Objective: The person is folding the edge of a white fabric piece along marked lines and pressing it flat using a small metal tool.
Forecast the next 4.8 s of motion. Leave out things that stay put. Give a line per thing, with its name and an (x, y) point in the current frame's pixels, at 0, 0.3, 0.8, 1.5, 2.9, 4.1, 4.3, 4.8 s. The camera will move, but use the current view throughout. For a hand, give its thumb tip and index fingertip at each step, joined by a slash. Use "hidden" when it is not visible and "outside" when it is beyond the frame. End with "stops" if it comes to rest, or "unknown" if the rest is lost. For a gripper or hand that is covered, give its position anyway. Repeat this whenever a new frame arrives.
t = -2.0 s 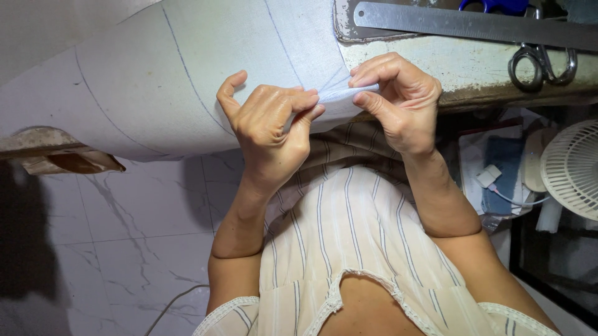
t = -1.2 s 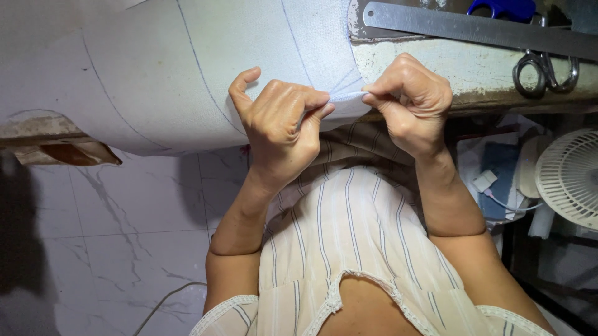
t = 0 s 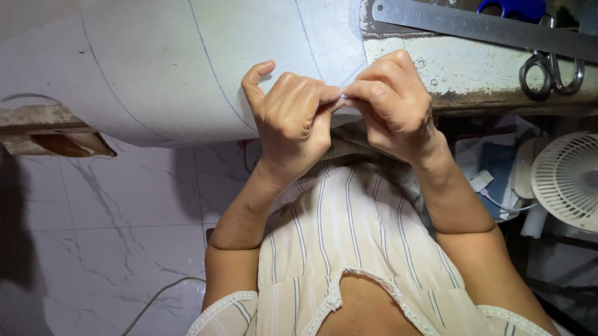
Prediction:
white fabric piece with marked lines: (201, 73) (205, 77) (203, 71) (184, 70) (192, 89) (190, 83) stops
left hand: (323, 86)/(332, 105) (337, 98)/(326, 84) (313, 103)/(331, 109) (299, 109)/(315, 115) (321, 89)/(312, 93) (316, 93)/(310, 105) stops
right hand: (351, 88)/(351, 91) (354, 84)/(353, 97) (350, 93)/(345, 96) (392, 83)/(390, 55) (348, 105)/(324, 85) (344, 92)/(349, 80) stops

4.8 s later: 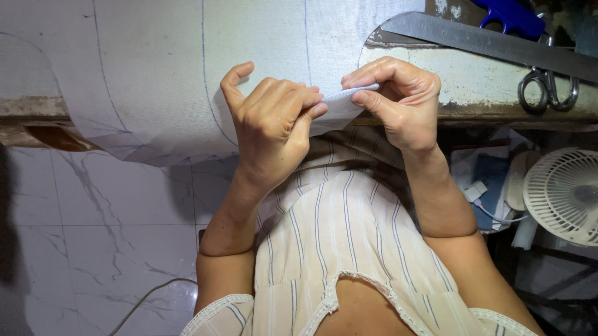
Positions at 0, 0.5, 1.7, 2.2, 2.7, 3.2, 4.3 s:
white fabric piece with marked lines: (201, 75) (198, 71) (204, 64) (199, 62) (127, 90) (174, 55) (200, 65)
left hand: (325, 96)/(316, 104) (326, 102)/(318, 96) (320, 92)/(325, 112) (315, 100)/(322, 105) (306, 178)/(311, 185) (178, 177)/(168, 169) (308, 84)/(295, 30)
right hand: (349, 91)/(354, 85) (348, 90)/(354, 90) (352, 94)/(353, 101) (355, 94)/(347, 101) (229, 129)/(233, 129) (304, 12)/(309, 0) (357, 60)/(363, 99)

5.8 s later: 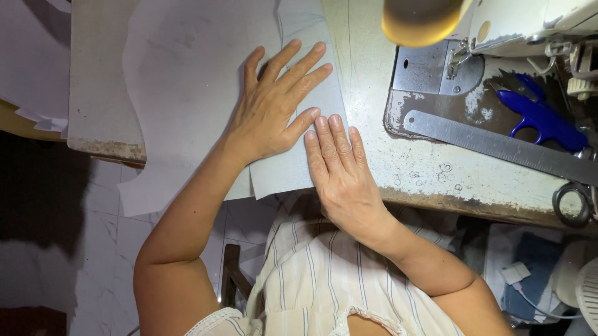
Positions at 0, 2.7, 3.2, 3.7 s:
white fabric piece with marked lines: (229, 93) (250, 134) (240, 98) (237, 149)
right hand: (332, 164)/(309, 134) (301, 174)/(291, 149) (318, 171)/(293, 150) (320, 181)/(301, 155)

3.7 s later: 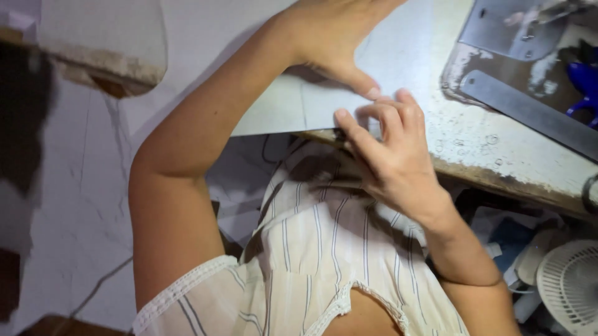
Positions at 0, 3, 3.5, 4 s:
white fabric piece with marked lines: (271, 84) hidden (291, 106) (299, 103)
steel ruler: (562, 129) (555, 255) (562, 240) (569, 223)
right hand: (359, 136)/(350, 101) (448, 172)/(440, 139) unknown

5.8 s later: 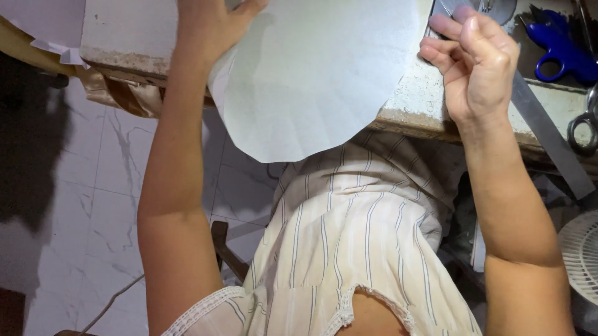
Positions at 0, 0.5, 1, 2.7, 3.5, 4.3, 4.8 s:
white fabric piece with marked lines: hidden (328, 71) (316, 65) (298, 68) (297, 54) (294, 58) (292, 60)
right hand: (463, 19)/(453, 13) outside/(458, 5) (354, 7)/outside unknown

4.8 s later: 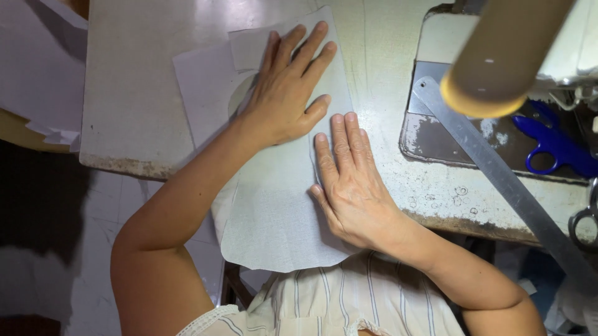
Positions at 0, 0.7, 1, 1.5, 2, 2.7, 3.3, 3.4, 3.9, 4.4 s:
white fabric piece with marked lines: (278, 154) (280, 159) (281, 158) (281, 157) (292, 143) (285, 151) (275, 157) (279, 156) (280, 156) (290, 152)
steel ruler: (509, 185) (509, 185) (509, 185) (509, 185) (509, 185) (509, 185) (509, 185) (509, 185) (509, 185) (533, 204)
left hand: (328, 98)/(332, 47) (340, 100)/(337, 46) (342, 101)/(336, 45) (340, 104)/(332, 49) (346, 110)/(337, 44) (349, 114)/(335, 41) (347, 129)/(331, 42) (348, 131)/(331, 43) (348, 139)/(331, 41) (353, 133)/(335, 43)
right hand: (311, 188)/(317, 137) (320, 188)/(310, 142) (326, 187)/(309, 145) (327, 190)/(311, 147) (370, 187)/(350, 161) (340, 191)/(352, 160) (331, 215)/(339, 173) (332, 214)/(338, 175) (336, 210)/(340, 173) (451, 125)/(470, 102)

